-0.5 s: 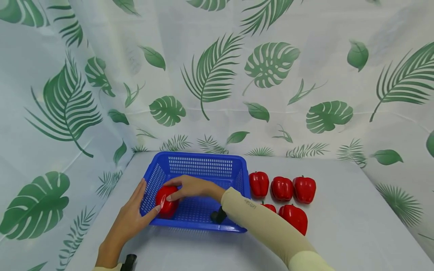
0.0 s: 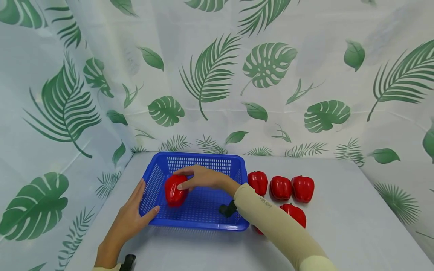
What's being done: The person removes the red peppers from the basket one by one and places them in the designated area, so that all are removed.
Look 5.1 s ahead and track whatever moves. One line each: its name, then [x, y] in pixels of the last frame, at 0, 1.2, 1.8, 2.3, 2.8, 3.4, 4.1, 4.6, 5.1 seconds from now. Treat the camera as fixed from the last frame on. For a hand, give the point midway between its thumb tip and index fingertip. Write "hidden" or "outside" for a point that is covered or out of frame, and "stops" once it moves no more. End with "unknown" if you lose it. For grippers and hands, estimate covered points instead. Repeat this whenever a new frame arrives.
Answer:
red bell pepper: [176, 190] [208, 177] [224, 175] [239, 175] [254, 178] [274, 183] [302, 192] [317, 201] [322, 215]
right hand: [182, 182] [216, 169] [233, 166] [248, 168] [261, 169] [284, 175] [314, 187] [328, 193] [332, 207]

